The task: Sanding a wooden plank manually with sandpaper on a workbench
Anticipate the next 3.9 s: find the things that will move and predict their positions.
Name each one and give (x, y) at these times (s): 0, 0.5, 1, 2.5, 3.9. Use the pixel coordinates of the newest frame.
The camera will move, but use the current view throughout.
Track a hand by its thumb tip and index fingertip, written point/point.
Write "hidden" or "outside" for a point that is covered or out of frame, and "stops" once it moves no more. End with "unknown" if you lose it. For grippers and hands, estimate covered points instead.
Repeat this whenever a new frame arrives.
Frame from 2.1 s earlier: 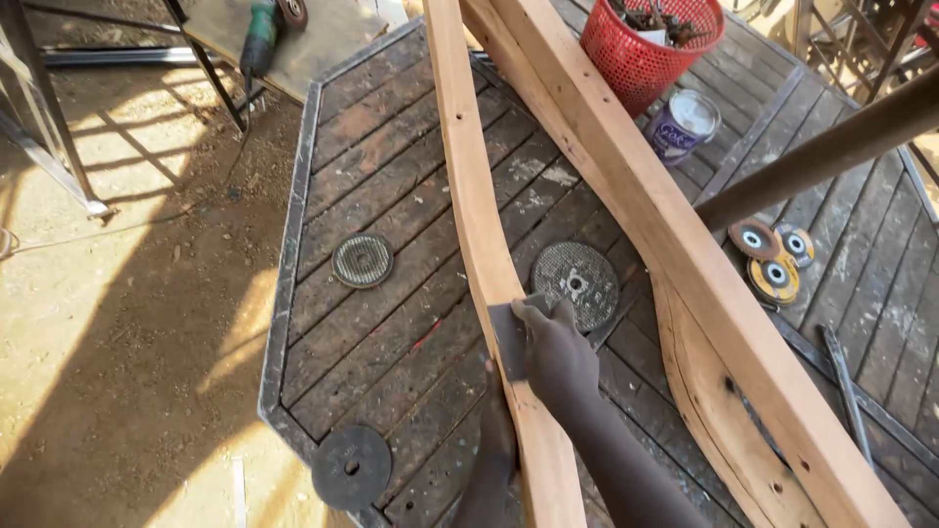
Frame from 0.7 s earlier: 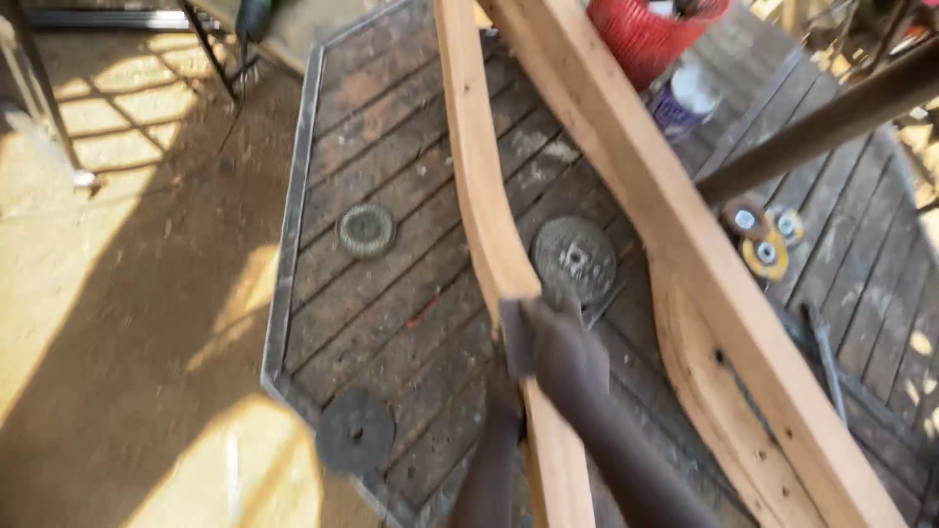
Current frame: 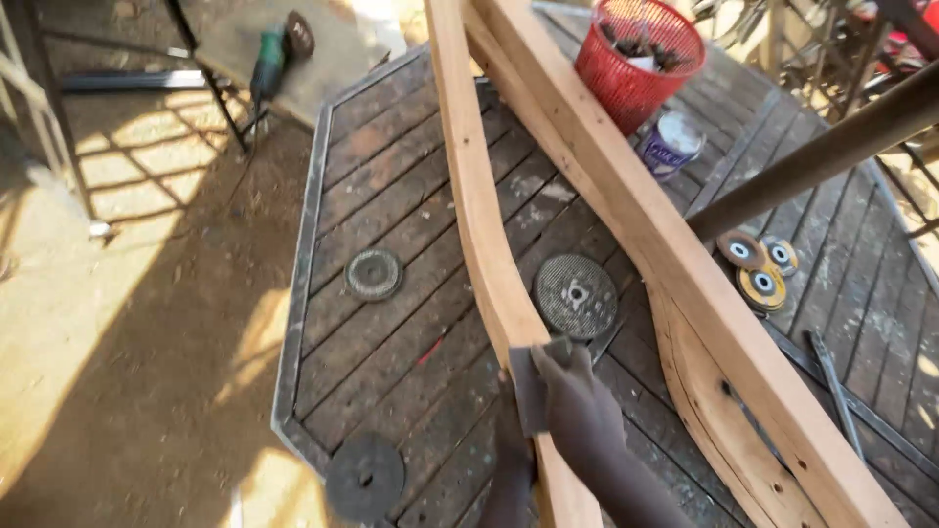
dark sandpaper piece: (530, 386) (524, 372) (530, 392) (515, 334) (501, 297)
long curved wooden plank: (518, 329) (512, 323) (522, 333) (490, 295) (488, 260)
left hand: (501, 375)/(544, 381) (504, 378)/(538, 375) (505, 379)/(542, 387) (502, 378)/(522, 371) (473, 310)/(507, 320)
right hand: (531, 385)/(534, 351) (538, 377)/(532, 337) (536, 394)/(534, 351) (531, 331)/(520, 305) (506, 283)/(501, 278)

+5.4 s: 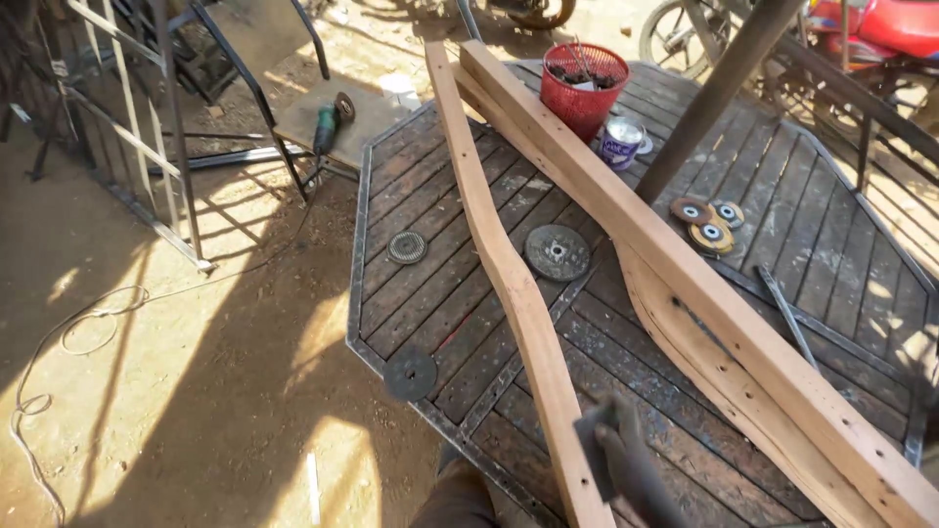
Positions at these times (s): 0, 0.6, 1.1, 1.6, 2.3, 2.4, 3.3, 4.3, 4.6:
dark sandpaper piece: (597, 447) (548, 329) (541, 324) (542, 316) (536, 318) (532, 324) (536, 310) (535, 304) (536, 321)
long curved wooden plank: (516, 286) (509, 270) (506, 260) stops
right hand: (603, 436)/(604, 396) (537, 292)/(557, 291) (529, 291)/(539, 293) (522, 286)/(536, 291) (520, 281)/(535, 287) (519, 287)/(536, 292) (527, 282)/(538, 291) stops

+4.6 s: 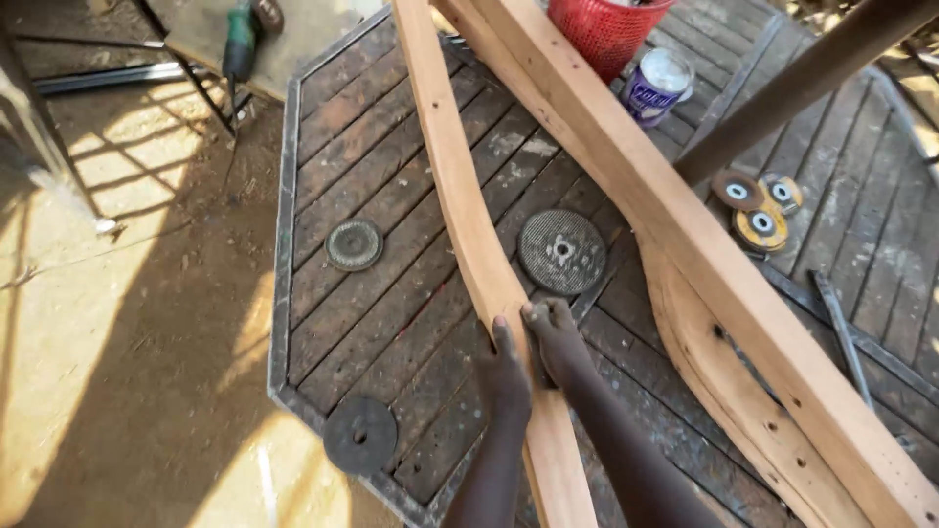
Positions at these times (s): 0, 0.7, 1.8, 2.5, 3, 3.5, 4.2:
dark sandpaper piece: (538, 349) (538, 360) (526, 293) (514, 261) (532, 346) (545, 352) (541, 362)
right hand: (531, 306)/(536, 308) (532, 314)/(539, 315) (502, 264)/(514, 271) (491, 247)/(503, 255) (515, 298)/(521, 303) (533, 309)/(538, 324) (523, 304)/(528, 311)

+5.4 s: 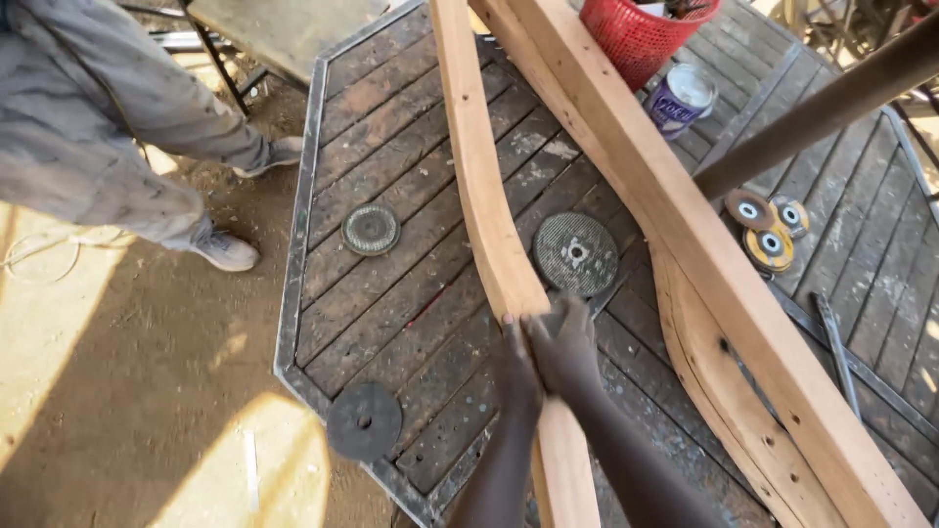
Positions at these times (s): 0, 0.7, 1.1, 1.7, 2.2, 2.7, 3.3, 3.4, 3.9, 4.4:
dark sandpaper piece: (540, 340) (537, 376) (546, 371) (539, 373) (532, 337) (540, 367) (537, 335) (529, 321) (535, 363) (530, 336)
left hand: (505, 306)/(500, 308) (497, 343)/(526, 356) (510, 340)/(531, 346) (508, 331)/(537, 351) (503, 346)/(534, 343) (502, 347)/(527, 345) (509, 349)/(516, 344) (508, 346)/(519, 341) (499, 337)/(529, 342) (512, 338)/(534, 349)
right hand: (529, 315)/(562, 301) (524, 347)/(567, 330) (526, 348)/(567, 329) (518, 338)/(562, 321) (518, 325)/(558, 306) (525, 342)/(563, 327) (517, 310)/(552, 295) (510, 307)/(549, 293) (518, 331)/(558, 319) (513, 312)/(553, 300)

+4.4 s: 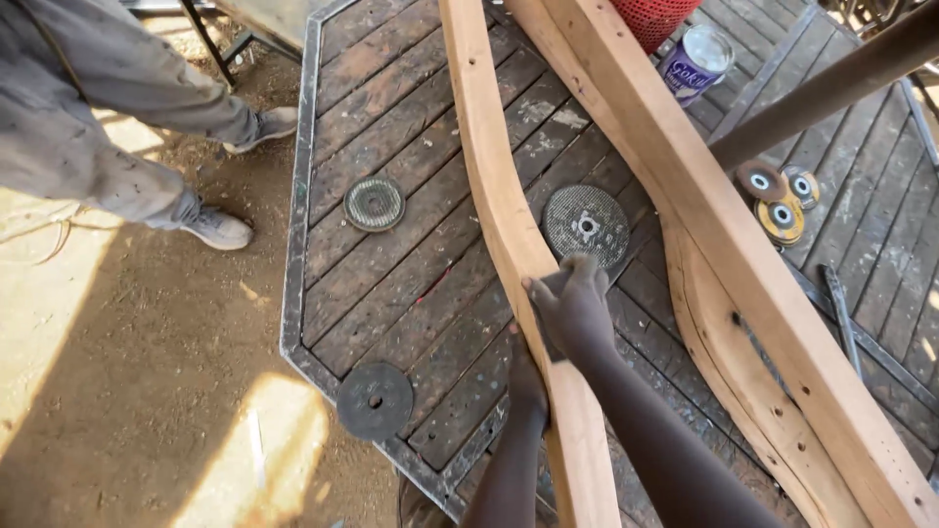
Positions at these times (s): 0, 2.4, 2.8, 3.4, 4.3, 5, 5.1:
dark sandpaper piece: (547, 308) (570, 339) (518, 203) outside hidden outside outside
long curved wooden plank: (525, 268) hidden hidden (538, 323) (545, 332) (526, 323) (528, 325)
right hand: (530, 283)/(569, 270) (525, 318)/(580, 297) (504, 191)/(533, 182) outside unknown

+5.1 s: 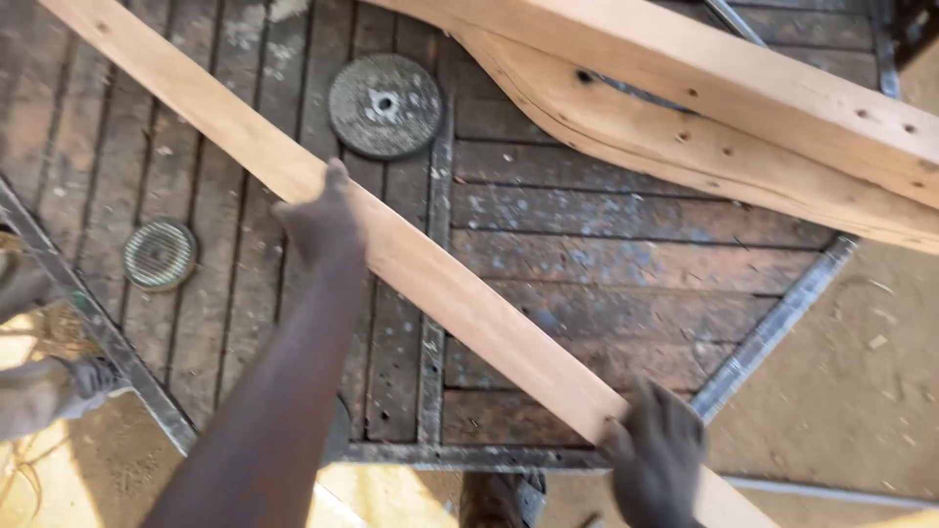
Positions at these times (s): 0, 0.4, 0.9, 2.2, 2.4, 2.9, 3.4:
long curved wooden plank: (396, 249) (398, 254) (395, 240) (366, 235) (367, 233) (372, 246) (372, 235)
left hand: (337, 162)/(303, 202) (327, 165)/(295, 208) (317, 175)/(301, 207) (291, 143)/(271, 189) (296, 152)/(275, 194) (289, 153)/(278, 193) (287, 142)/(275, 188)
right hand: (611, 429)/(634, 376) (496, 383)/(504, 342) (416, 304)/(446, 236) (521, 291)/(525, 284) (387, 211)/(420, 174) (517, 319)/(523, 292) (592, 378)/(609, 359)

